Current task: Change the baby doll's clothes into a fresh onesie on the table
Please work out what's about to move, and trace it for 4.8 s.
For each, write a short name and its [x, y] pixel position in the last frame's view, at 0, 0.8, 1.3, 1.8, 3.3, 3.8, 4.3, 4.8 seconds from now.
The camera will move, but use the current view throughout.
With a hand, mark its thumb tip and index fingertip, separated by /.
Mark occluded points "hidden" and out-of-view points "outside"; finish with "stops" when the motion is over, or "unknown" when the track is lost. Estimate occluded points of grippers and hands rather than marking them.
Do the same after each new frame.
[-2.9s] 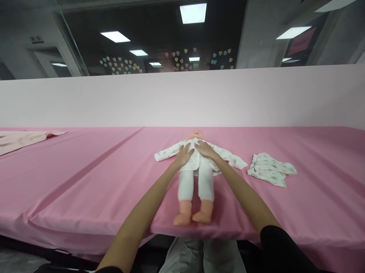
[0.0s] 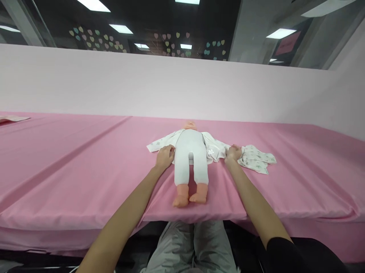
white printed baby shirt: [205, 146] [173, 146] stops
white printed baby pants: [256, 159] [260, 158] [228, 115] [198, 118] hidden [200, 156] [199, 156] [198, 159]
left hand: [172, 150]/[175, 149] [173, 153]/[174, 156] [174, 137]/[175, 135] [198, 103]/[196, 101] unknown
right hand: [231, 149]/[233, 144] [246, 155]/[253, 151] [234, 113]/[231, 110] [208, 101]/[209, 93] unknown

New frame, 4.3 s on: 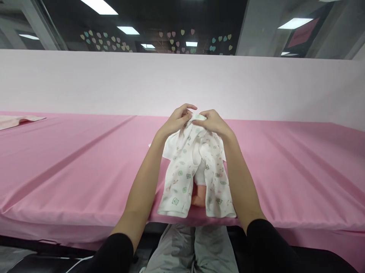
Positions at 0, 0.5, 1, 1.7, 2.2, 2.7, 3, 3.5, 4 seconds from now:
white printed baby pants: [197, 158] [196, 161] [200, 157] [201, 155] [196, 148] [201, 150] [194, 146] [196, 143] [200, 144]
left hand: [193, 116]/[197, 110] [197, 129]/[196, 130] [195, 124]/[195, 128] [198, 133]/[199, 130] [195, 110]/[195, 113] [196, 125]/[197, 116] [191, 108]/[189, 96] [188, 106]/[188, 96] [180, 107]/[187, 104]
right hand: [193, 122]/[197, 125] [200, 136]/[195, 126] [207, 123]/[202, 114] [201, 122]/[201, 117] [195, 112]/[191, 118] [195, 113]/[194, 116] [187, 133]/[180, 124] [192, 107]/[185, 112] [198, 101]/[190, 106]

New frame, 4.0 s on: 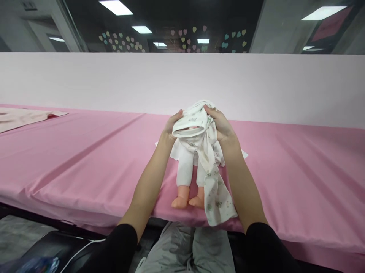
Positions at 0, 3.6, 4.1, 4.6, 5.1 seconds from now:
white printed baby pants: [204, 146] [198, 165] [200, 165] [199, 168] [199, 172]
left hand: [186, 108]/[193, 105] [170, 138]/[180, 135] [176, 143]/[183, 142] unknown
right hand: [203, 103]/[196, 108] [183, 147]/[183, 139] [181, 150]/[182, 144] unknown

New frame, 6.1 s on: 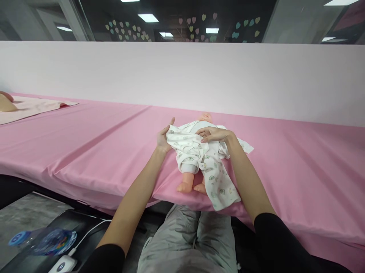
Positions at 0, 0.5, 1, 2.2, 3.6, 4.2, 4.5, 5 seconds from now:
left hand: [171, 125]/[175, 118] [196, 136]/[197, 128] [198, 137]/[200, 135] [196, 137]/[199, 136] [202, 146]/[202, 145] [200, 149]/[200, 137] [201, 147]/[197, 135] [201, 141]/[201, 133]
right hand: [201, 143]/[195, 138] [197, 138]/[198, 136] [205, 138]/[208, 139] [206, 141]/[205, 142] [204, 144]/[203, 141] [205, 148]/[202, 142] [205, 143]/[202, 142] [208, 138]/[203, 139]

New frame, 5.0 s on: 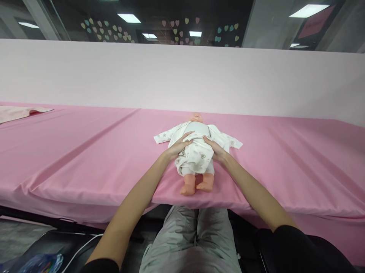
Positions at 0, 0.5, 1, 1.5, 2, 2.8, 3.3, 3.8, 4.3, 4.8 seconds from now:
left hand: [195, 141]/[194, 133] [196, 141]/[197, 140] [196, 153]/[199, 145] [196, 152]/[198, 141] [196, 149]/[198, 143] [194, 153]/[195, 146] [193, 151]/[196, 146] [192, 154]/[193, 144] [192, 151]/[195, 145] [192, 149]/[193, 145]
right hand: [202, 138]/[197, 139] [200, 150]/[197, 142] [205, 151]/[198, 142] [202, 150]/[198, 144] [203, 152]/[199, 142] [197, 155]/[194, 142] [203, 151]/[196, 143] [202, 148]/[200, 140] [201, 147]/[200, 140] [213, 150]/[211, 147]

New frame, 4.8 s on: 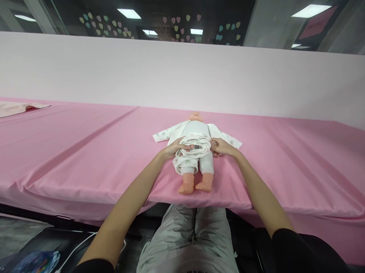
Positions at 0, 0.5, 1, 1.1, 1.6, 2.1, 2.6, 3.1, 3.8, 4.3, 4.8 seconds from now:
baby doll with white cloth body: [196, 147] [195, 147] [194, 144] [194, 144] [197, 141] [198, 143] [201, 141] stops
left hand: [191, 148]/[192, 144] [190, 148]/[193, 145] [189, 148]/[192, 145] [190, 148]/[192, 146] [192, 152]/[198, 147] [197, 148]/[200, 139] [192, 143]/[201, 131] [195, 153]/[207, 147] [191, 152]/[195, 141] [190, 160]/[189, 154] [193, 154]/[197, 145]
right hand: [213, 149]/[210, 147] [209, 155]/[202, 150] [204, 152]/[203, 142] [208, 141]/[207, 137] [207, 136]/[210, 130] [203, 146]/[200, 137] [198, 149]/[201, 133] [197, 154]/[200, 142] [203, 154]/[205, 149] [204, 161]/[201, 157] [208, 163]/[201, 157]

